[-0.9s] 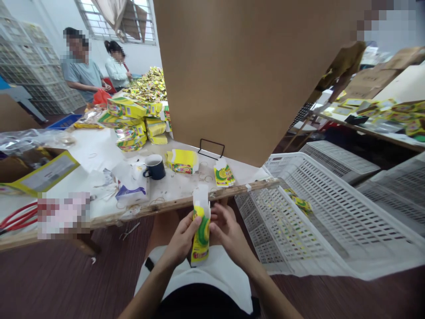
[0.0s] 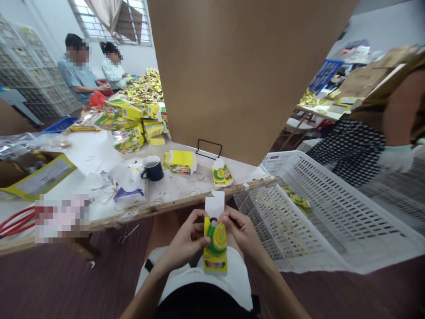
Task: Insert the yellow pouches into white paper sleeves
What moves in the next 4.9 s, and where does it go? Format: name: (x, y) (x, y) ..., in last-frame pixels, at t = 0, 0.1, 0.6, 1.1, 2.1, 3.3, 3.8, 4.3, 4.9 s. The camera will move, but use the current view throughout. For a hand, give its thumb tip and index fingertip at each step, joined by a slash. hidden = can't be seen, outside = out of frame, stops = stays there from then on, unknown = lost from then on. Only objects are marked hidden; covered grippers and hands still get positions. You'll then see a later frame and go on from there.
yellow printed paper carton: (222, 174) (222, 174) (222, 174) (222, 174) (218, 172) (200, 226) (200, 225) (209, 222) (214, 234)
left hand: (213, 238)/(209, 212) (214, 238)/(208, 206) (211, 235)/(211, 209) (213, 235)/(212, 212) (208, 227)/(207, 214) (199, 218)/(209, 220) (201, 220)/(208, 216) (205, 221)/(197, 203) (211, 233)/(203, 207)
right hand: (222, 218)/(218, 223) (224, 216)/(220, 211) (216, 224)/(214, 211) (218, 218)/(214, 213) (215, 183)/(219, 180) (207, 218)/(205, 211) (207, 219)/(211, 202) (217, 214)/(218, 202) (222, 213)/(219, 205)

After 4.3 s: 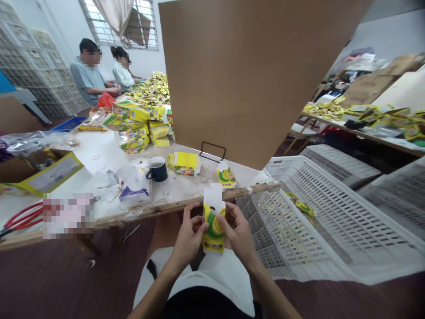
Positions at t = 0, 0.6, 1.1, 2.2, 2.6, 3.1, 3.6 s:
yellow printed paper carton: (214, 223) (219, 236) (216, 232) hidden hidden hidden hidden
yellow printed paper carton: (226, 175) (226, 175) (226, 175) (224, 175) (224, 174) (196, 222) (208, 230)
left hand: (211, 222)/(202, 205) (217, 234)/(208, 208) (215, 230)/(212, 209) (207, 219)/(199, 205) (209, 221)/(204, 210) (194, 209)/(209, 215) (211, 225)/(219, 220)
right hand: (222, 215)/(223, 204) (227, 215)/(224, 206) (218, 219)/(217, 208) (222, 184)/(223, 179) (222, 178)/(224, 177) (195, 248)/(197, 230) (215, 224)/(213, 220)

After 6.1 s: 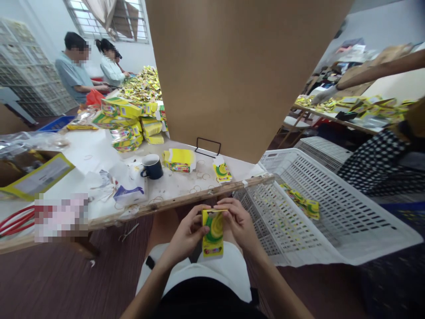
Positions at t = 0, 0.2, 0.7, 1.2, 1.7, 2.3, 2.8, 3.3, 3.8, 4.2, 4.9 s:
yellow printed paper carton: (213, 233) (211, 231) (213, 234) (304, 192) hidden hidden hidden hidden hidden hidden hidden
yellow printed paper carton: (222, 171) (222, 171) (222, 171) (222, 171) (219, 172) (196, 227) (201, 224) (210, 220) (217, 236) (213, 231) (211, 232)
left hand: (212, 229)/(211, 209) (211, 228)/(212, 209) (213, 228)/(210, 209) (210, 223)/(207, 208) (201, 213)/(205, 207) (193, 209)/(212, 220) (204, 213)/(207, 222) (208, 222)/(200, 200) (215, 234)/(206, 203) (211, 227)/(210, 206) (213, 227)/(211, 207)
right hand: (223, 212)/(217, 208) (216, 219)/(213, 209) (216, 218)/(214, 212) (224, 181)/(229, 174) (217, 180)/(219, 185) (204, 221)/(202, 207) (210, 217)/(210, 204) (221, 212)/(220, 203) (226, 213)/(222, 202) (216, 220)/(215, 206) (215, 221)/(213, 207)

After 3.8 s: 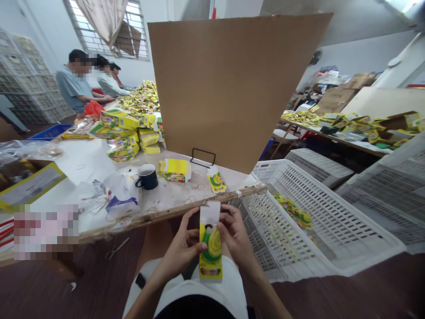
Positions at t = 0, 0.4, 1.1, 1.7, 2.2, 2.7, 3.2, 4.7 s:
yellow printed paper carton: (216, 181) (216, 181) (216, 181) (216, 181) (216, 181) (211, 179) (186, 203) (200, 228)
left hand: (209, 245)/(201, 214) (206, 238)/(205, 217) (207, 238)/(205, 217) (208, 236)/(207, 224) (202, 230)/(202, 221) (204, 231)/(205, 224) (185, 217)/(186, 207) (199, 232)/(194, 211)
right hand: (220, 223)/(216, 212) (210, 231)/(209, 216) (209, 232)/(208, 218) (209, 227)/(203, 222) (224, 187)/(228, 181) (213, 185)/(216, 182) (196, 206)/(197, 211) (210, 221)/(207, 213)

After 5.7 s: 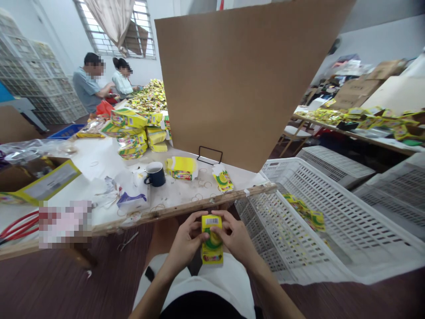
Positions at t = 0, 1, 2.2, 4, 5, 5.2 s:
yellow printed paper carton: (222, 178) (220, 175) (198, 228) (207, 225) (211, 235) (214, 238)
left hand: (213, 235)/(210, 215) (208, 227)/(208, 217) (200, 223)/(202, 211) (207, 229)/(200, 205) (210, 232)/(207, 211) (215, 240)/(212, 216)
right hand: (214, 226)/(213, 214) (219, 182)/(223, 181) (202, 227)/(198, 215) (217, 218)/(214, 206) (214, 223)/(212, 211) (210, 225)/(210, 216)

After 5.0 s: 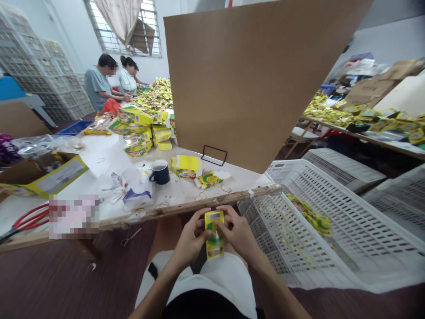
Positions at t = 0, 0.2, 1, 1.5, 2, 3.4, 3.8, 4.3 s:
smartphone in pink case: (74, 215) (74, 215) (58, 216) (66, 223) (102, 230) (114, 232) stops
left hand: (214, 231)/(211, 210) (218, 239)/(216, 215) (71, 200)/(73, 199) (53, 222)/(81, 207) (90, 230)/(109, 212) (106, 231)/(123, 217) stops

